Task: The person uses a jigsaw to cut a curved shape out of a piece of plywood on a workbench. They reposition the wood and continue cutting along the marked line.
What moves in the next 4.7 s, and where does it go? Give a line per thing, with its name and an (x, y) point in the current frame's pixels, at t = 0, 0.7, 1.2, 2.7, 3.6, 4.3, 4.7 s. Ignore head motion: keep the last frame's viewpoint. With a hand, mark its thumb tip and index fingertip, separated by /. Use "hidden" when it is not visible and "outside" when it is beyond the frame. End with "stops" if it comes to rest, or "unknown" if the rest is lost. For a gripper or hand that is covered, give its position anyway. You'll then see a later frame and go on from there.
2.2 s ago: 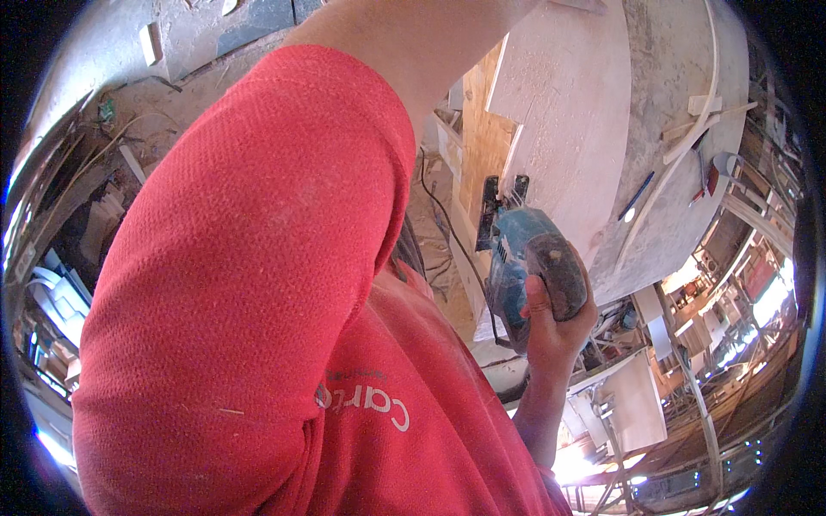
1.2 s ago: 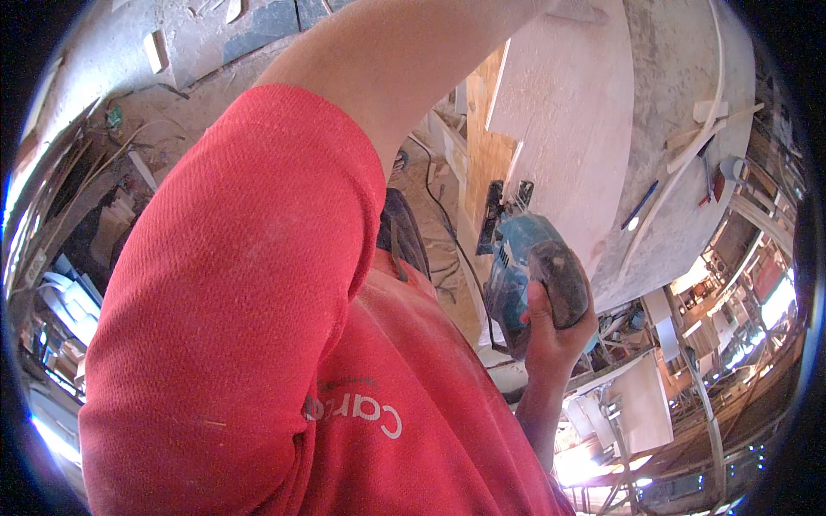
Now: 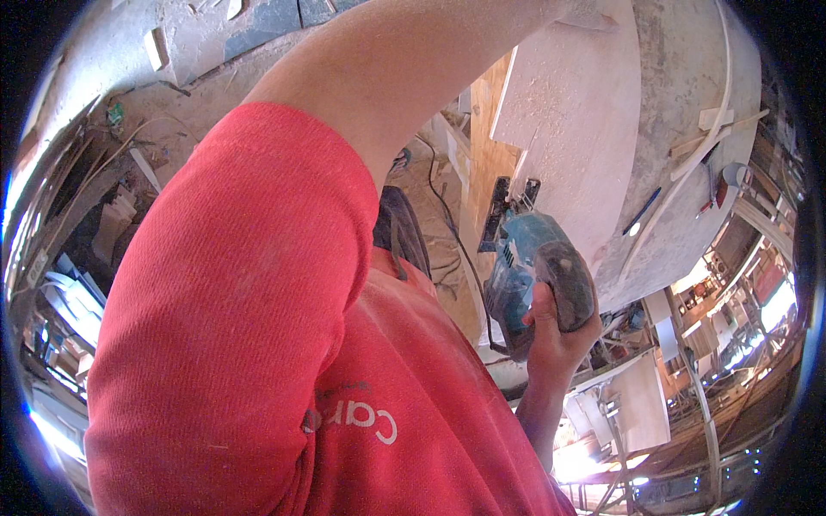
blue corded jigsaw: (537, 275) (536, 272) (529, 277) (537, 270) (538, 263) (540, 259) (541, 254)
curved plywood sheet: (573, 124) (570, 135) (564, 133) (556, 118) (555, 113) stops
left hand: (610, 27)/outside (531, 51)/(497, 48) (514, 66)/(492, 66) outside outside outside outside
right hand: (534, 284)/(567, 256) (535, 276)/(564, 248) (527, 278)/(555, 252) (531, 279)/(566, 249) (533, 275)/(567, 246) (534, 269)/(570, 241) (536, 265)/(573, 237)

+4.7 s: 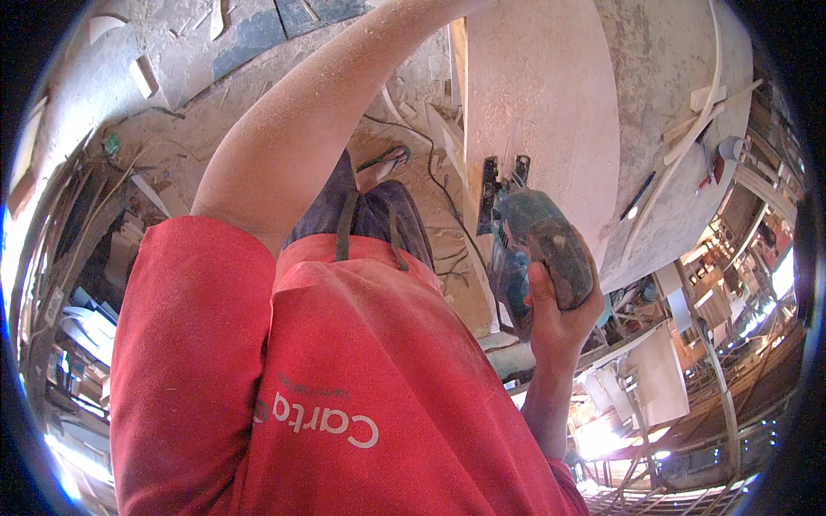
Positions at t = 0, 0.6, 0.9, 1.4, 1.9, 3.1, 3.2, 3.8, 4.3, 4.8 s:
blue corded jigsaw: (536, 254) (537, 250) (537, 249) (539, 245) (540, 241) (543, 229) (542, 230) (538, 238) (531, 248) (536, 241)
right hand: (531, 266)/(566, 235) (532, 261)/(567, 231) (532, 259)/(567, 229) (536, 255)/(568, 227) (539, 251)/(570, 224) (542, 242)/(574, 218) (539, 243)/(573, 220) (537, 250)/(566, 229) (532, 261)/(560, 240) (536, 253)/(566, 235)

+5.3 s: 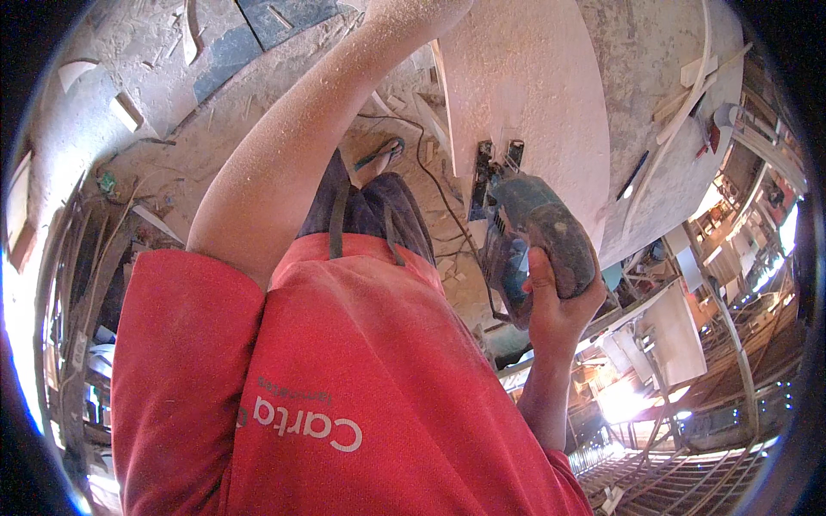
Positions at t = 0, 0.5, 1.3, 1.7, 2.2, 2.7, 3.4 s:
left hand: outside outside outside (478, 12)/outside (486, 10)/outside (478, 20)/(469, 9) (479, 12)/outside

